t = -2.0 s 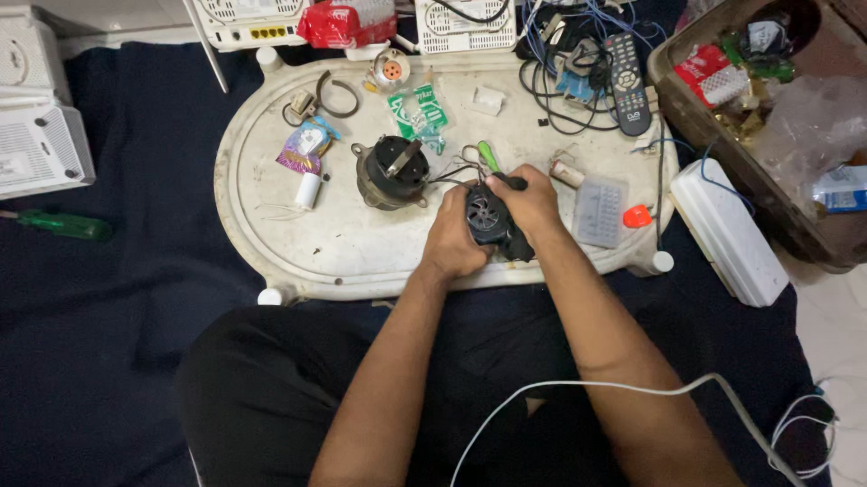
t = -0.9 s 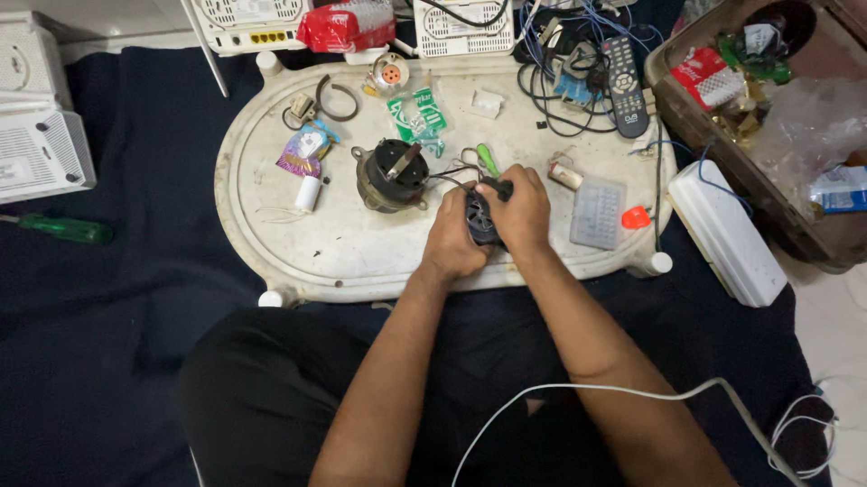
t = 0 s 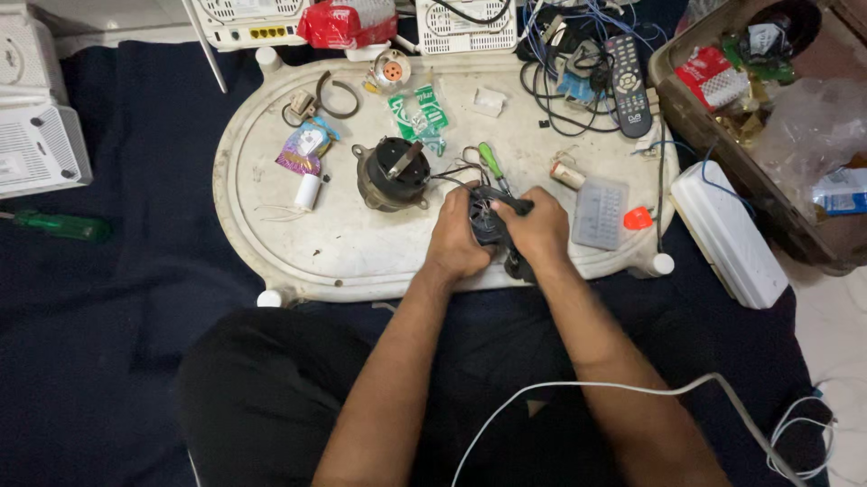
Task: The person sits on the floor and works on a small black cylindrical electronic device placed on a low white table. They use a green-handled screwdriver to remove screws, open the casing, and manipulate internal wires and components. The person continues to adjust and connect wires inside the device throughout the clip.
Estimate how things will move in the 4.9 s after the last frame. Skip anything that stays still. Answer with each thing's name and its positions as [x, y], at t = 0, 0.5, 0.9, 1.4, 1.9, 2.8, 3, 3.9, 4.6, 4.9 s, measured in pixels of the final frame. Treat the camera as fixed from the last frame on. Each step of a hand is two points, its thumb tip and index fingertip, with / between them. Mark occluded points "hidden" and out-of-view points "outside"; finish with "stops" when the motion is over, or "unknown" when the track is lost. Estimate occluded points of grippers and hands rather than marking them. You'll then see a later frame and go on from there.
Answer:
black wiping cloth: [516, 223] [515, 226] [523, 209] [515, 225] [544, 227] [494, 213] [499, 202] [531, 244] [512, 235] [536, 221]
left hand: [492, 244]/[473, 183] [493, 243]/[475, 184] [495, 244]/[473, 181] [495, 242]/[473, 177] [494, 244]/[458, 168] [495, 237]/[468, 174] [493, 242]/[469, 180] [494, 243]/[469, 179] [482, 228]/[462, 182] [492, 230]/[438, 177]
right hand: [495, 207]/[522, 213] [495, 205]/[521, 210] [533, 174]/[534, 173] [503, 207]/[523, 202] [545, 192]/[563, 189] [481, 213]/[486, 199] [486, 200]/[497, 189] [518, 214]/[535, 215] [505, 203]/[508, 189] [559, 183]/[559, 176]

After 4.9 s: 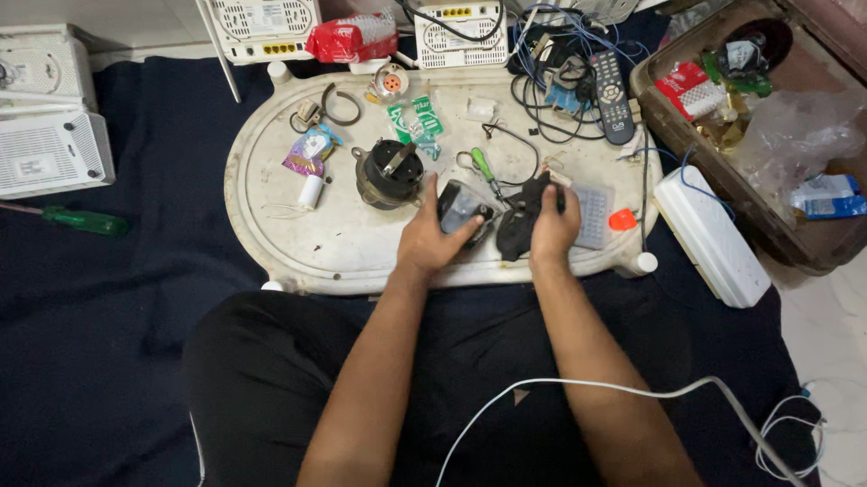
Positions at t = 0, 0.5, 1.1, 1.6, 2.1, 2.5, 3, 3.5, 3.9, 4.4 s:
black wiping cloth: [522, 216] [494, 201] [488, 201] [484, 198] [483, 199] [499, 221] [502, 219] [503, 215] [506, 220] [512, 207]
left hand: [479, 224]/[430, 176] [481, 243]/[446, 179] [481, 243]/[450, 180] [489, 249]/[456, 182] [485, 246]/[454, 179] [488, 243]/[454, 177] [483, 244]/[458, 181] [485, 246]/[465, 181] [483, 230]/[462, 184] [480, 244]/[453, 181]
right hand: [542, 181]/[542, 175] [476, 188]/[495, 183] [472, 199]/[480, 188] [473, 187]/[483, 177] [469, 196]/[477, 187] [486, 192]/[498, 185] [481, 190]/[495, 186] [476, 189]/[501, 195] [494, 189]/[494, 189] [532, 160]/[534, 161]

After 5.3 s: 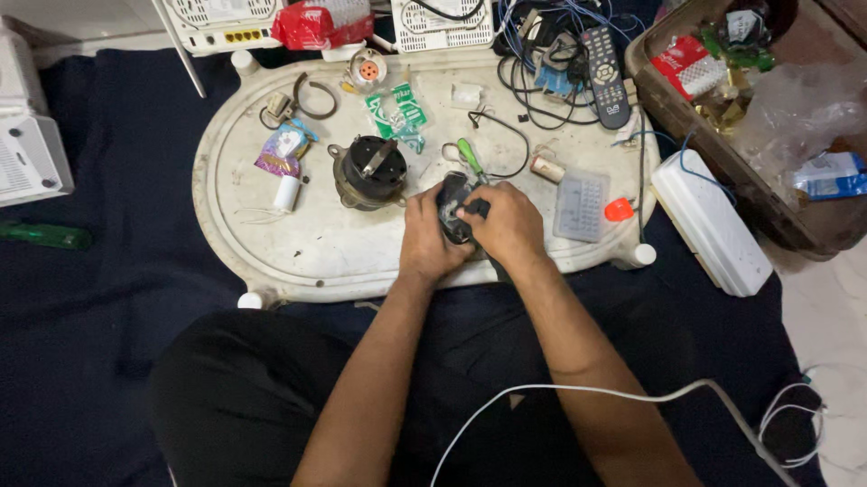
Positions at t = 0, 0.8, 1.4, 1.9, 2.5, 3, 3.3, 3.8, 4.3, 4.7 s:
black wiping cloth: [481, 218] [473, 194] [468, 198] [465, 211] [470, 217] [462, 227] [501, 203] [476, 216] [499, 221] [505, 214]
right hand: [460, 214]/[471, 204] [457, 190]/[465, 182] [452, 198]/[454, 188] [451, 213]/[450, 201] [449, 208]/[451, 195] [463, 232]/[455, 216] [461, 216]/[450, 205] [470, 214]/[463, 203] [455, 222]/[446, 207] [512, 173]/[514, 165]

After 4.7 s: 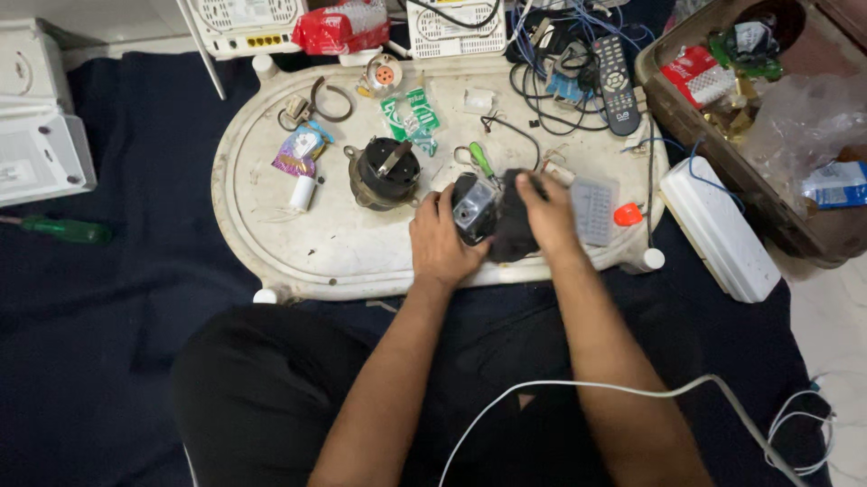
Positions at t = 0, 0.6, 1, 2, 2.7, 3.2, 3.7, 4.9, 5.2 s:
black wiping cloth: [513, 219] [498, 205] [502, 213] [504, 222] [500, 228] [515, 200] [511, 211] [502, 225] [497, 222]
left hand: [488, 243]/[447, 186] [477, 242]/[454, 183] [480, 250]/[460, 186] [480, 253]/[468, 188] [477, 237]/[449, 180] [475, 231]/[446, 180] [475, 238]/[449, 183] [459, 224]/[437, 173] [464, 230]/[434, 175]
right hand: [521, 179]/[523, 172] [473, 202]/[479, 188] [485, 177]/[493, 173] [488, 194]/[504, 192] [487, 191]/[500, 188] [470, 213]/[467, 200] [460, 207]/[467, 203] [462, 227]/[464, 215] [470, 216]/[476, 207]

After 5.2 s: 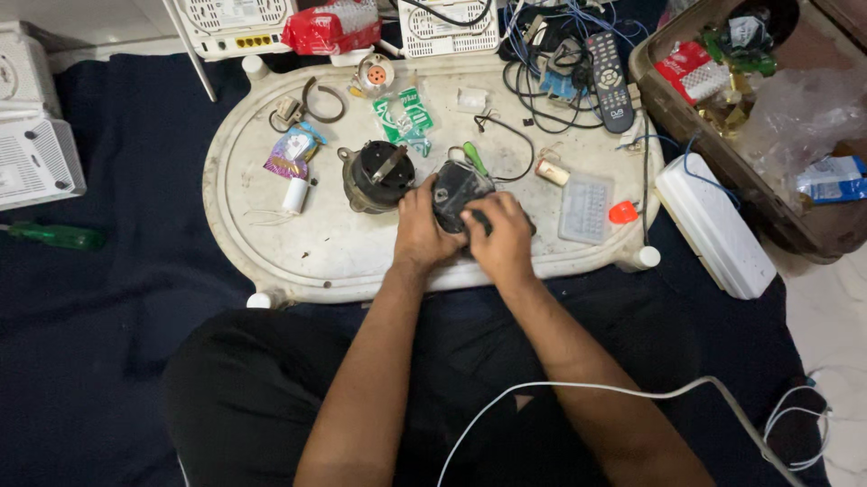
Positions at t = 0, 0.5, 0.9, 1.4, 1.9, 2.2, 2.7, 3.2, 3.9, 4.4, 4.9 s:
small black cylindrical pump motor with impeller and wire: [461, 195] [459, 196] [459, 196] [457, 194] [458, 200] [456, 203] [458, 207] [458, 206] [457, 210] [464, 210] [464, 212]
black wiping cloth: [493, 221] [501, 223] [499, 223] [493, 212] [496, 211] [486, 221] [486, 210] [493, 215] [477, 193] [485, 193] [488, 193]
left hand: [461, 229]/[430, 174] [456, 224]/[429, 171] [455, 221]/[428, 173] [465, 229]/[427, 179] [482, 230]/[430, 187] [476, 226]/[433, 174] [475, 230]/[444, 175] [473, 233]/[440, 174] [474, 239]/[445, 177] [481, 241]/[451, 181] [483, 243]/[453, 181]
right hand: [466, 215]/[472, 206] [458, 227]/[463, 218] [460, 222]/[465, 213] [462, 201]/[471, 194] [489, 190]/[501, 179] [477, 198]/[483, 186] [471, 192]/[490, 189] [489, 183]/[492, 174] [475, 188]/[484, 167] [476, 194]/[485, 189] [470, 184]/[489, 194]

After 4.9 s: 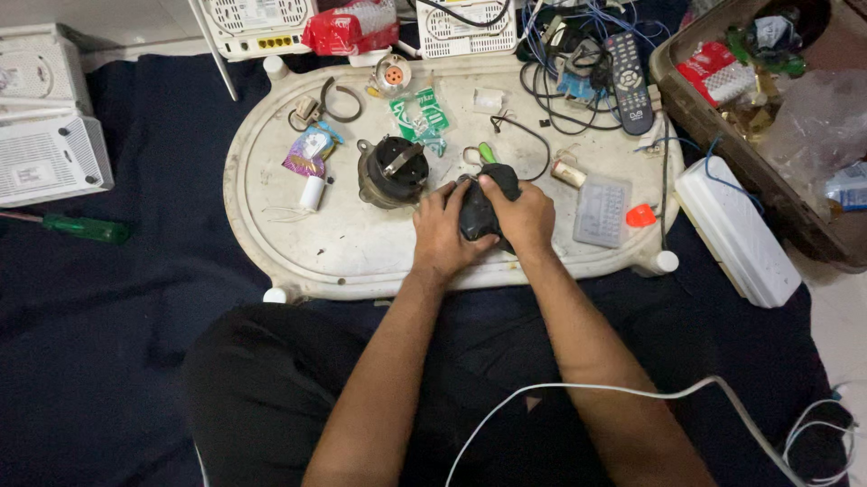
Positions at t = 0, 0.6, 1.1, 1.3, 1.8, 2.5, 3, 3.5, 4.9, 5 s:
black wiping cloth: [500, 193] [499, 191] [502, 190] [518, 194] [500, 192] [532, 188] [501, 190] [528, 199] [510, 208] [506, 208]
left hand: [493, 243]/[464, 181] [493, 243]/[467, 182] [492, 243]/[465, 182] [493, 241]/[460, 178] [493, 242]/[463, 182] [491, 244]/[476, 187] [487, 249]/[477, 195] [487, 242]/[472, 190] [475, 212]/[448, 190] [476, 208]/[453, 183]
right hand: [482, 184]/[501, 194] [485, 183]/[500, 196] [487, 184]/[500, 194] [507, 176]/[516, 183] [485, 185]/[500, 196] [522, 159]/[518, 171] [491, 192]/[505, 175] [518, 179]/[524, 180] [496, 194]/[499, 189] [491, 199]/[498, 187]

